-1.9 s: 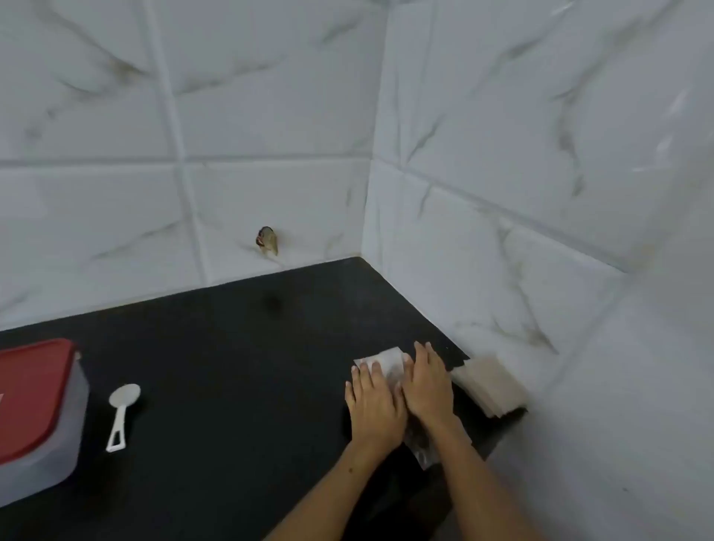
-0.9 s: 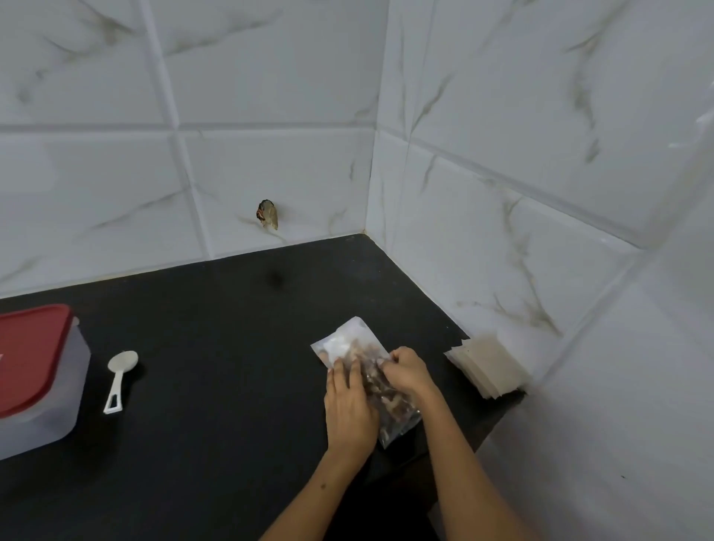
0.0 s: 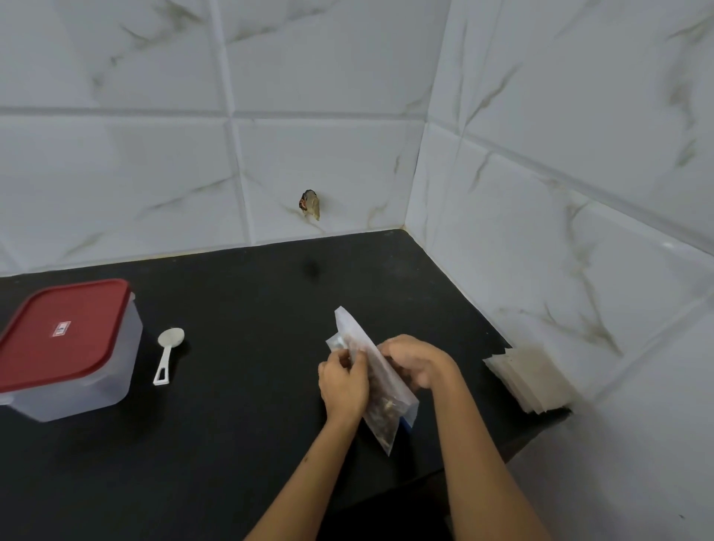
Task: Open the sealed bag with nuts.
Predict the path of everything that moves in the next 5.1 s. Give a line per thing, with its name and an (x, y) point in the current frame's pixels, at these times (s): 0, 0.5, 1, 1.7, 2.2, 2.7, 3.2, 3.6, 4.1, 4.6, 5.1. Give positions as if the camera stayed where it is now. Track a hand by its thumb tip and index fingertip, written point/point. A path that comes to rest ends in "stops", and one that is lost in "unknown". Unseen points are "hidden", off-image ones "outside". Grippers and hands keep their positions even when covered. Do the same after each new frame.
clear zip bag of nuts with blue seal: (375, 379) (374, 378) (372, 370) (367, 368) (367, 371) (366, 370) (364, 366) (363, 366) (364, 367) (366, 375) (373, 376)
left hand: (360, 347)/(357, 354) (350, 355)/(348, 338) (354, 329)/(364, 338) (350, 297)/(355, 319) (339, 305)/(346, 307) (362, 301)/(360, 304) (355, 290)/(357, 297) (344, 285)/(345, 296) (342, 292)/(336, 301) (354, 313)/(349, 293) (367, 336)/(354, 302)
right hand: (376, 354)/(372, 363) (366, 357)/(387, 343) (367, 321)/(362, 326) (359, 303)/(351, 311) (355, 301)/(350, 303) (346, 291)/(349, 294) (360, 286)/(352, 291) (360, 284)/(359, 300) (354, 287)/(359, 303) (356, 303)/(348, 298) (364, 325)/(367, 304)

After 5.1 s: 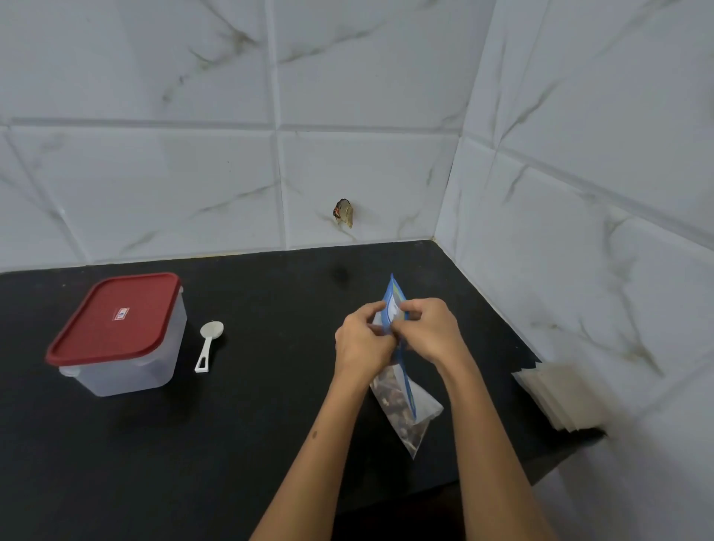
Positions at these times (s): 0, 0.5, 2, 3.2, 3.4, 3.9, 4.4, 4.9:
clear zip bag of nuts with blue seal: (402, 377) (394, 364) (369, 339) (370, 343) (369, 345) (364, 345) (359, 347) (353, 341)
left hand: (398, 337)/(386, 304) (387, 340)/(380, 313) (359, 280)/(345, 275) (359, 256)/(359, 287) (350, 267)/(356, 287) (341, 287)/(353, 288) (331, 311)/(316, 328) (334, 340)/(335, 324)
right hand: (395, 326)/(398, 308) (420, 328)/(415, 297) (370, 275)/(389, 255) (363, 266)/(365, 280) (369, 273)/(366, 281) (358, 279)/(351, 289) (372, 310)/(391, 318) (388, 320)/(379, 311)

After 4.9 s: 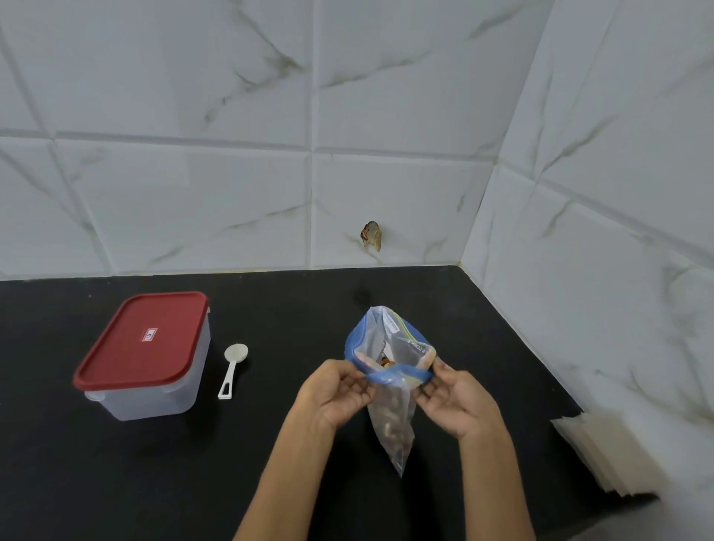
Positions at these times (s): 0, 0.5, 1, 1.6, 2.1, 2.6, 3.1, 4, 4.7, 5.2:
clear zip bag of nuts with blue seal: (389, 382) (389, 383) (396, 386) (393, 394) (391, 390) (392, 391) (390, 388) (384, 386) (385, 395) (386, 393)
left hand: (370, 379)/(372, 362) (409, 390)/(400, 405) (386, 426)/(397, 406) (388, 348)/(355, 330) (363, 340)/(369, 341) (378, 330)/(380, 342) (363, 341)/(372, 344) (370, 397)/(377, 390) (370, 347)/(353, 360) (368, 347)/(371, 356)
right hand: (426, 360)/(418, 350) (405, 391)/(404, 407) (420, 415)/(406, 392) (415, 351)/(435, 330) (430, 340)/(421, 341) (413, 320)/(414, 331) (406, 332)/(406, 341) (405, 394)/(396, 387) (407, 344)/(420, 328) (399, 338)/(395, 347)

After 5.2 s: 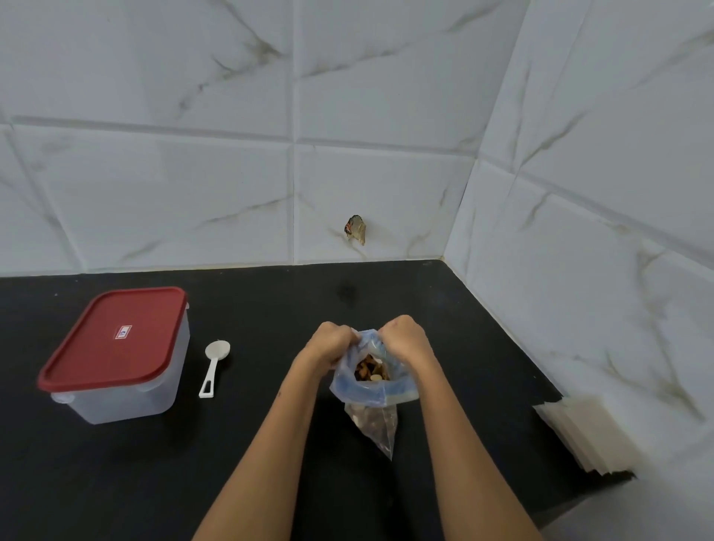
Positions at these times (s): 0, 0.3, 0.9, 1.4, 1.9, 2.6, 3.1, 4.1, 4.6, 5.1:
clear zip bag of nuts with blue seal: (374, 385) (374, 391) (369, 390) (377, 387) (381, 396) (378, 402) (377, 403) (373, 402) (379, 399) (380, 412)
left hand: (354, 339)/(358, 348) (353, 337)/(368, 348) (360, 368)/(329, 389) (358, 399)/(362, 395) (345, 400)/(343, 402) (340, 399)/(344, 400) (370, 351)/(371, 355) (356, 366)/(336, 411) (364, 419)/(366, 419) (352, 433)/(365, 430)
right hand: (385, 329)/(382, 339) (387, 342)/(380, 352) (379, 371)/(404, 388) (396, 420)/(393, 404) (414, 416)/(412, 409) (425, 380)/(415, 393) (377, 348)/(372, 356) (391, 365)/(422, 385) (392, 417)/(394, 415) (406, 427)/(407, 417)

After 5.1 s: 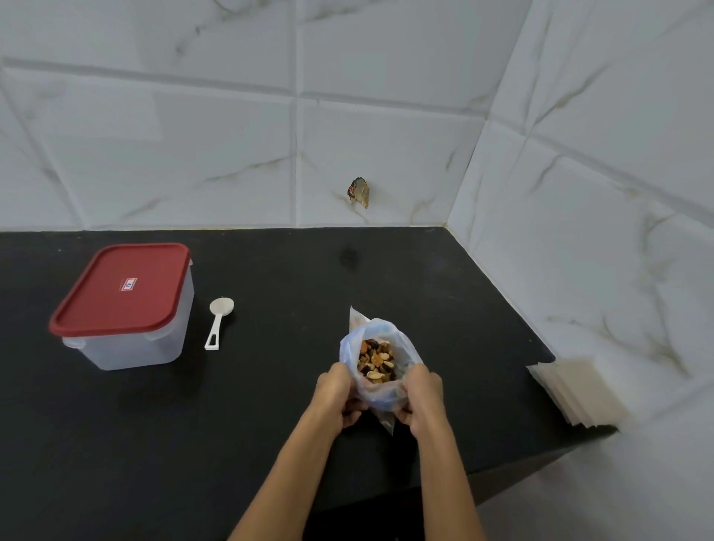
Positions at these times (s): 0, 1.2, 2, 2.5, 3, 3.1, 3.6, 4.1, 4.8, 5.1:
left hand: (352, 384)/(364, 382) (340, 313)/(341, 330) (368, 370)/(347, 391) (362, 388)/(362, 380) (359, 341)/(341, 356) (355, 341)/(343, 352) (327, 360)/(334, 358) (364, 322)/(369, 326) (349, 308)/(333, 320) (354, 339)/(330, 355)
right hand: (404, 380)/(405, 372) (366, 315)/(375, 325) (370, 371)/(388, 378) (395, 393)/(393, 378) (391, 348)/(411, 350) (400, 347)/(406, 349) (405, 360)/(401, 357) (374, 325)/(370, 323) (379, 304)/(397, 299) (395, 349)/(413, 363)

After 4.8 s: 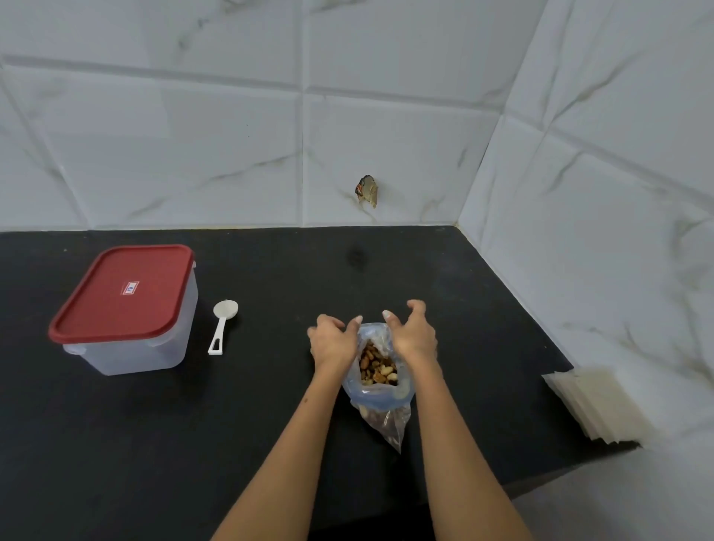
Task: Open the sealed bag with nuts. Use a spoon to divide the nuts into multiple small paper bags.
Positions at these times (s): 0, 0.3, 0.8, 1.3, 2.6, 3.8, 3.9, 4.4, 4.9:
clear zip bag of nuts with blue seal: (379, 379) (379, 377) (383, 376) (387, 370) (397, 369) stops
left hand: (355, 313)/(339, 325) (361, 346)/(336, 362) (347, 365)/(349, 365) (386, 390)/(366, 403) (388, 384)/(374, 347) (384, 342)/(391, 317) (376, 324)/(380, 304) (254, 325)/(257, 321) (196, 307)/(223, 318)
right hand: (387, 309)/(406, 303) (404, 356)/(422, 371) (417, 367)/(418, 367) (395, 391)/(410, 397) (404, 379)/(418, 348) (406, 365)/(425, 336) (413, 347)/(428, 323) (342, 292)/(347, 276) (231, 330)/(235, 323)

